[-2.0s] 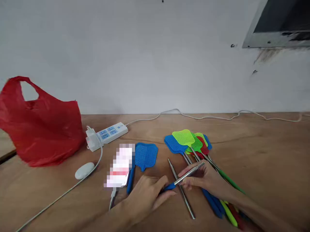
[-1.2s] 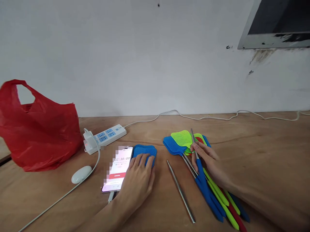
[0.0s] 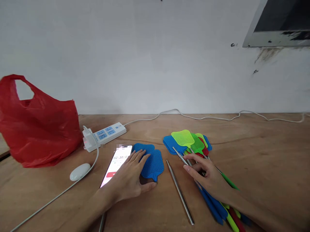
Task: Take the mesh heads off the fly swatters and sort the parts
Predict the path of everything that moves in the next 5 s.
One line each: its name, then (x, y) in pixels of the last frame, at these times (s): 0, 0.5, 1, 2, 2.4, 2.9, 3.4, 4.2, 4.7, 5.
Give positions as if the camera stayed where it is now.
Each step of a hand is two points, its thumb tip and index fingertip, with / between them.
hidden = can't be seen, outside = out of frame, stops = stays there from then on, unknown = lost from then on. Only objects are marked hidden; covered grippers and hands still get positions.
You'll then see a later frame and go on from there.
blue mesh swatter head: (153, 164) (153, 164) (154, 166) (155, 165) (154, 161) (153, 159) (152, 157) (151, 157) (155, 158) (156, 158)
metal rod with blue grip: (195, 176) (195, 176) (195, 177) (196, 177) (196, 186) (197, 187) (196, 185) stops
left hand: (154, 184)/(152, 155) (152, 178)/(151, 158) (154, 184)/(152, 157) (156, 180)/(154, 151) (157, 171)/(152, 148) (157, 168)/(151, 147) (159, 167)/(148, 141) (153, 161)/(145, 141) stops
right hand: (184, 165)/(181, 161) (184, 166)/(181, 165) (184, 168)/(181, 165) (185, 167)/(182, 164) (186, 186)/(180, 181) (185, 185)/(179, 181) (185, 183)/(180, 179) (182, 183)/(179, 181) (183, 182)/(179, 180) (182, 180)/(180, 181)

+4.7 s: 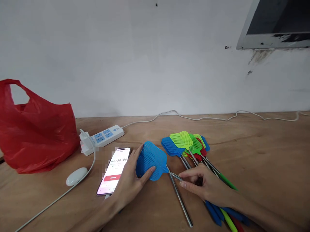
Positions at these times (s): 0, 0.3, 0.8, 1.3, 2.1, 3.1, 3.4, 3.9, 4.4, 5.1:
blue mesh swatter head: (152, 160) (153, 160) (154, 158) (191, 130) (200, 151) (205, 164) (205, 168) (207, 164) (207, 166) (219, 165)
metal rod with blue grip: (195, 186) (195, 185) (196, 184) (188, 178) (159, 180) (157, 190) stops
left hand: (152, 165)/(146, 144) (152, 165)/(145, 145) (150, 162)/(144, 144) (153, 165)/(151, 177) (162, 181)/(158, 192) (165, 191)/(159, 195) (164, 193)/(156, 198) (162, 191)/(155, 198) (164, 193)/(158, 199) (160, 195)/(153, 202)
right hand: (181, 183)/(177, 182) (179, 182)/(178, 183) (179, 179)/(179, 180) (189, 152)/(187, 161) (198, 157)/(189, 151) (181, 178)/(177, 177) (183, 178)/(183, 185) (191, 175)/(188, 185) (181, 182)/(182, 187) (190, 178)/(195, 188)

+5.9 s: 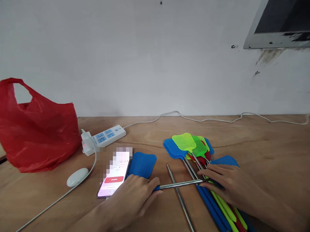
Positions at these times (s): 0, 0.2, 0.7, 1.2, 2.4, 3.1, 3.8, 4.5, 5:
blue mesh swatter head: (225, 166) (223, 165) (221, 164) (213, 168) (185, 141) (168, 152) stops
metal rod with blue grip: (161, 188) (158, 188) (159, 187) (163, 190) (199, 183) (193, 197) stops
left hand: (159, 191)/(153, 197) (157, 191)/(150, 198) (155, 192)/(152, 198) (163, 196)/(159, 198) (166, 184)/(161, 197) (149, 176)/(143, 185) (142, 179)/(143, 187) (154, 179)/(151, 197) (155, 182)/(148, 198)
right hand: (205, 181)/(200, 177) (206, 179)/(203, 183) (201, 173)/(198, 181) (191, 180)/(188, 186) (199, 164)/(186, 169) (190, 195)/(175, 193) (187, 193)/(175, 194) (185, 193)/(175, 194) (184, 196)/(181, 198)

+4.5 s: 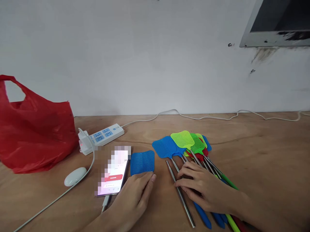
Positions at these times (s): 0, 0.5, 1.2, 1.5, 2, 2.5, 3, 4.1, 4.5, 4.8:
metal rod: (181, 194) (185, 196) (186, 196) (187, 196) (191, 198) (194, 197) (192, 168) (189, 176) (184, 175) (193, 166)
blue handle grip: hidden hidden (140, 204) (145, 211) (150, 206) (152, 201) (154, 197) (159, 193) (157, 190) (170, 191)
left hand: (154, 175)/(151, 193) (154, 179)/(147, 195) (145, 174)/(139, 186) (155, 190)/(149, 200) (157, 193)/(147, 203) (159, 195)/(157, 199) (158, 196)/(159, 197) (166, 194)/(164, 199) (162, 191)/(159, 203) (163, 187)/(160, 197)
right hand: (185, 189)/(175, 189) (183, 191)/(181, 194) (183, 189)/(182, 193) (181, 189)/(182, 191) (182, 191)/(184, 191) (188, 189)/(189, 189) (195, 156)/(193, 164) (185, 178)/(182, 176) (185, 171)/(183, 174) (195, 158)/(192, 163)

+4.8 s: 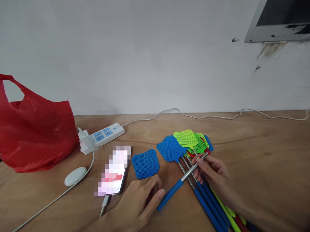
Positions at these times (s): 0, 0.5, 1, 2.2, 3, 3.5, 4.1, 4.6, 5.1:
metal rod: (194, 168) (212, 159) (190, 166) (191, 149) (195, 140) (184, 154) (180, 160) (182, 165) (185, 170)
blue handle grip: (170, 195) (191, 187) (203, 199) (209, 179) (207, 169) (208, 173) (213, 167) (214, 170) (215, 174)
blue mesh swatter head: (145, 164) (146, 164) (150, 170) (153, 171) (155, 173) (151, 168) (142, 158) (144, 161) (147, 164)
left hand: (163, 189)/(159, 198) (158, 186)/(157, 166) (157, 182)/(157, 166) (158, 180)/(154, 161) (157, 183)/(152, 159) (150, 163)/(144, 144) (139, 153)/(132, 140) (140, 156)/(131, 141) (142, 161)/(132, 143)
right hand: (196, 159)/(193, 164) (215, 149)/(209, 158) (193, 178)/(192, 200) (199, 164)/(204, 183) (200, 159)/(195, 162) (199, 165)/(195, 175) (196, 164)/(196, 171) (197, 168)/(197, 174) (196, 172)/(195, 177)

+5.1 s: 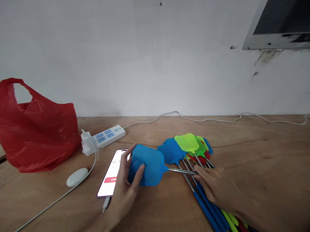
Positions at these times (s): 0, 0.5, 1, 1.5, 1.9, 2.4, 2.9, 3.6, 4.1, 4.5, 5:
metal rod: (185, 172) (192, 172) (189, 179) (185, 180) (181, 180) (181, 181) (183, 172) (193, 179) (190, 162) (181, 172) (181, 175)
blue handle grip: (214, 177) (221, 178) hidden hidden hidden hidden hidden hidden (210, 179) (195, 198) (196, 209)
blue mesh swatter head: (148, 166) (156, 165) (149, 169) (141, 169) (131, 169) (129, 168) (143, 167) (155, 170) (161, 143) (167, 147) (168, 149)
left hand: (143, 163)/(133, 145) (150, 168)/(142, 145) (178, 181)/(173, 179) (174, 181)/(166, 187) (165, 178)/(158, 187) (165, 179)/(159, 188) (134, 153)/(133, 138) (153, 154)/(147, 169) (140, 150)/(141, 141) (157, 175)/(160, 169) (159, 183)/(164, 176)
right hand: (196, 175)/(195, 180) (191, 175)/(189, 177) (191, 180)/(189, 184) (192, 181)/(192, 187) (193, 180)/(194, 186) (192, 181)/(195, 188) (193, 175)/(195, 181) (194, 180)/(193, 185) (198, 170)/(191, 162) (187, 189)/(181, 185) (186, 188)/(180, 184)

